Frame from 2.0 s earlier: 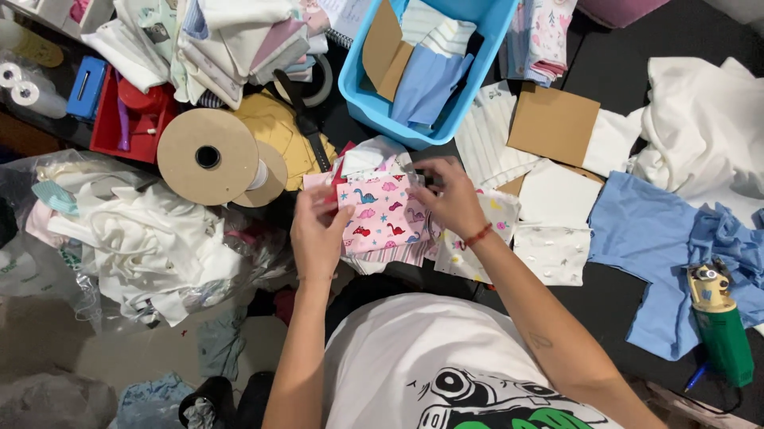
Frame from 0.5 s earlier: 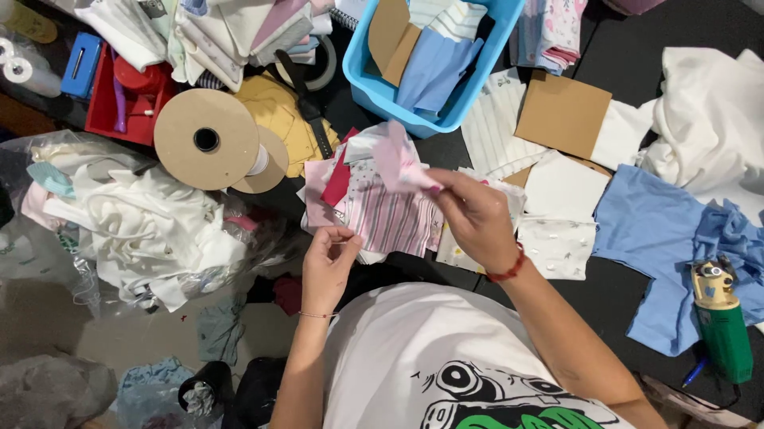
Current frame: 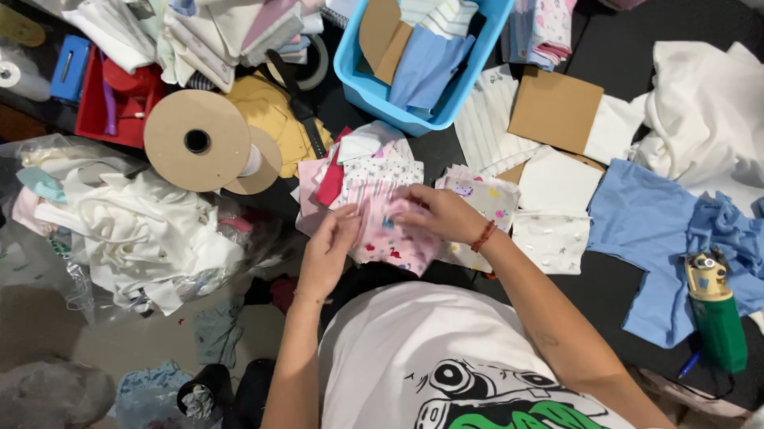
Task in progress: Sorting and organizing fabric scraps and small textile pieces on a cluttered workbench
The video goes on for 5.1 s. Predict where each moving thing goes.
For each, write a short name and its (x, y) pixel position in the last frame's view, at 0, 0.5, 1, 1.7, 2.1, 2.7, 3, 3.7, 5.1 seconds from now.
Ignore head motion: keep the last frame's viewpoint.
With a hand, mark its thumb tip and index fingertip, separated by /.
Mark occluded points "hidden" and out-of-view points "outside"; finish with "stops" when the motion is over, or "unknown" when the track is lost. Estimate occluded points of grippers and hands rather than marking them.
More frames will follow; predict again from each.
pink dinosaur-print fabric square: (395, 236) (403, 234) (402, 233) (432, 248) (608, 145) (527, 208) (525, 197) (537, 213) (537, 213)
stack of assorted fabric squares: (364, 181) (364, 181) (364, 181) (364, 181) (364, 181) (364, 181) (364, 181) (378, 197) (370, 186)
left hand: (360, 226)/(359, 207) (381, 236)/(370, 226) (376, 239)/(368, 234) (408, 241)/(408, 227) (397, 239)/(398, 220) (362, 240)/(356, 230) (363, 240)/(347, 231) (367, 237)/(355, 241) (413, 256)/(414, 233)
right hand: (396, 220)/(397, 203) (426, 228)/(423, 207) (435, 217)/(433, 209) (480, 227)/(474, 223) (611, 203)/(610, 180) (534, 247)/(523, 229) (557, 234)/(547, 219) (515, 215)/(509, 207) (405, 206)/(412, 195)

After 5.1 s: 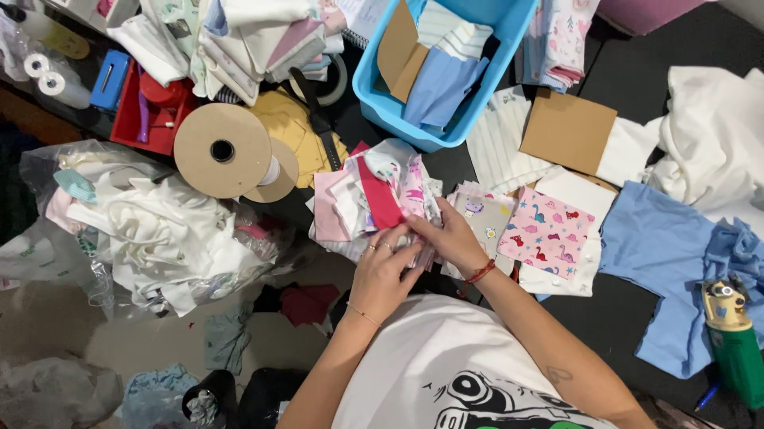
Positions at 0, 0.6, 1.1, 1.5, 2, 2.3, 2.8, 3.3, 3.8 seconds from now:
stack of assorted fabric squares: (380, 200) (375, 214) (372, 213) (369, 213) (365, 213) (381, 210) (394, 213) (409, 208) (412, 218)
white fabric square with lilac stripes: hidden hidden hidden hidden hidden (334, 210) (355, 201) (394, 205) hidden
left hand: (419, 270)/(420, 247) (344, 241)/(346, 228) unknown

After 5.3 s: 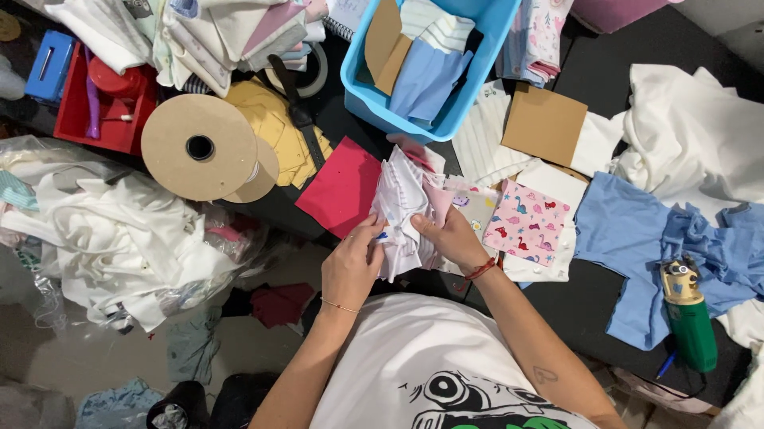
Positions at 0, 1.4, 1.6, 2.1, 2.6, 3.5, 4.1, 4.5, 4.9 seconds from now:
stack of assorted fabric squares: (409, 212) (454, 221) (453, 220) (426, 213) (455, 217) (449, 213) stops
white heart-print fabric square: (381, 236) (332, 212) (353, 187) (359, 185) (351, 183) (372, 167) stops
purple patterned fabric square with pale back: hidden hidden hidden hidden (427, 245) (379, 216) (352, 206) (353, 204) (344, 205)
left hand: (379, 246)/(382, 226) (325, 218)/(316, 204) (327, 214)/(296, 196) (427, 269)/(415, 216) (365, 230)/(359, 212) (361, 231)/(361, 226) (373, 252)/(371, 237) (373, 247)/(364, 246) (299, 221)/(300, 217)
right hand: (412, 213)/(418, 191) (472, 219)/(469, 204) (464, 220)/(465, 204) (433, 223)/(436, 209) (468, 214)/(475, 207) (463, 207)/(466, 204) (461, 208)/(465, 202) (462, 210)/(466, 206) (457, 210)/(463, 209)

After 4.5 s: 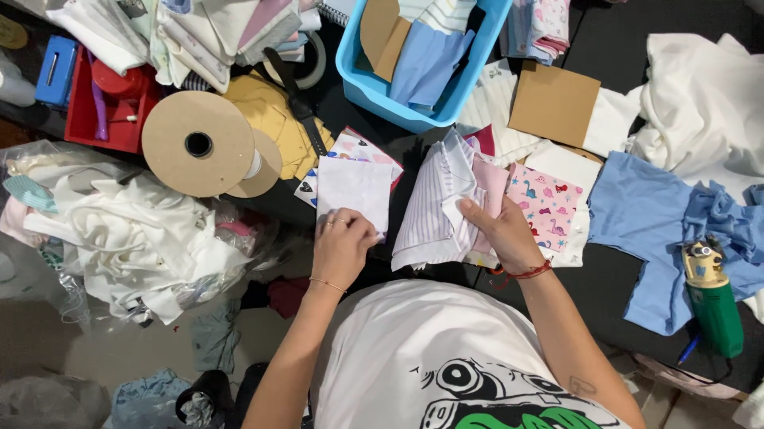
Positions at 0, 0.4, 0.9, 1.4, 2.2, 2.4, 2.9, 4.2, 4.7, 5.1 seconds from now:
stack of assorted fabric squares: (450, 200) (450, 201) (395, 184) (395, 184) (395, 184) (395, 184) (395, 184) (436, 195) (464, 195) (392, 144)
purple patterned fabric square with pale back: (355, 197) (343, 198) (419, 237) (629, 239) (556, 244) (551, 242) stops
white fabric square with lilac stripes: (424, 218) (422, 219) hidden hidden hidden hidden hidden (375, 222) stops
left hand: (376, 239)/(367, 238) (299, 215)/(301, 212) (384, 243)/(394, 219) (626, 227)/(614, 188) (538, 228)/(539, 205) (525, 227)/(529, 205) (446, 222)/(447, 215) (360, 200)/(346, 192) (344, 221)/(322, 210) (339, 208)/(331, 214)
right hand: (463, 199)/(468, 195) (458, 199)/(465, 198) (485, 246)/(472, 156) (649, 252)/(661, 249) (569, 242)/(574, 237) (565, 241)/(570, 236) (584, 233)/(603, 220) (448, 196)/(444, 196) (468, 208)/(476, 205) (418, 204)/(420, 179)

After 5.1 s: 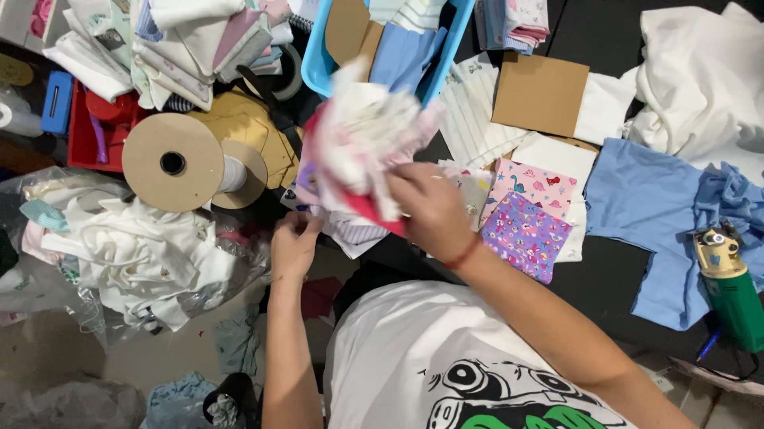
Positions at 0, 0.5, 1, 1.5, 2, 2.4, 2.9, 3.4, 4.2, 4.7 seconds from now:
stack of assorted fabric squares: (364, 149) (349, 156) (355, 173) (355, 173) (355, 173) (355, 173) (355, 173) (355, 173) (355, 173) hidden
white fabric square with lilac stripes: (352, 226) (331, 209) (471, 217) (563, 241) (559, 221) (535, 216) (534, 223) (525, 207) stops
left hand: (320, 215)/(315, 220) (313, 230)/(328, 195) (476, 195)/(486, 178) (573, 212)/(569, 198) (508, 222)/(504, 210) (504, 230)/(492, 217) (509, 234)/(498, 223) (544, 294)/(534, 283) outside outside
right hand: (386, 208)/(383, 183) (373, 190)/(370, 165) (511, 214)/(512, 199) (631, 230)/(630, 229) (547, 246)/(542, 221) (534, 253)/(543, 232) (555, 256)/(558, 254) (633, 318)/(615, 329) outside outside

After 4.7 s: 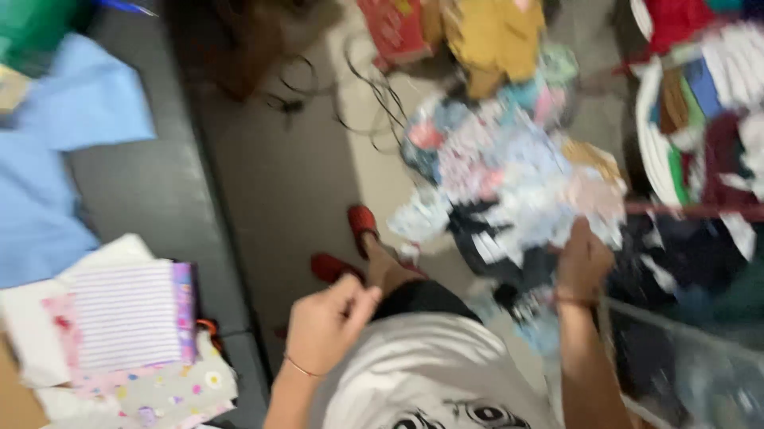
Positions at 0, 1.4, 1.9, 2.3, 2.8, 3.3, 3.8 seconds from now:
left hand: (372, 294)/(352, 312) (279, 332)/(266, 355) (243, 308)/(230, 336) (167, 156)/(157, 193) outside/(83, 34) outside outside
right hand: (581, 220)/(573, 253) (460, 154)/(461, 201) (357, 136)/(384, 169) outside outside outside outside

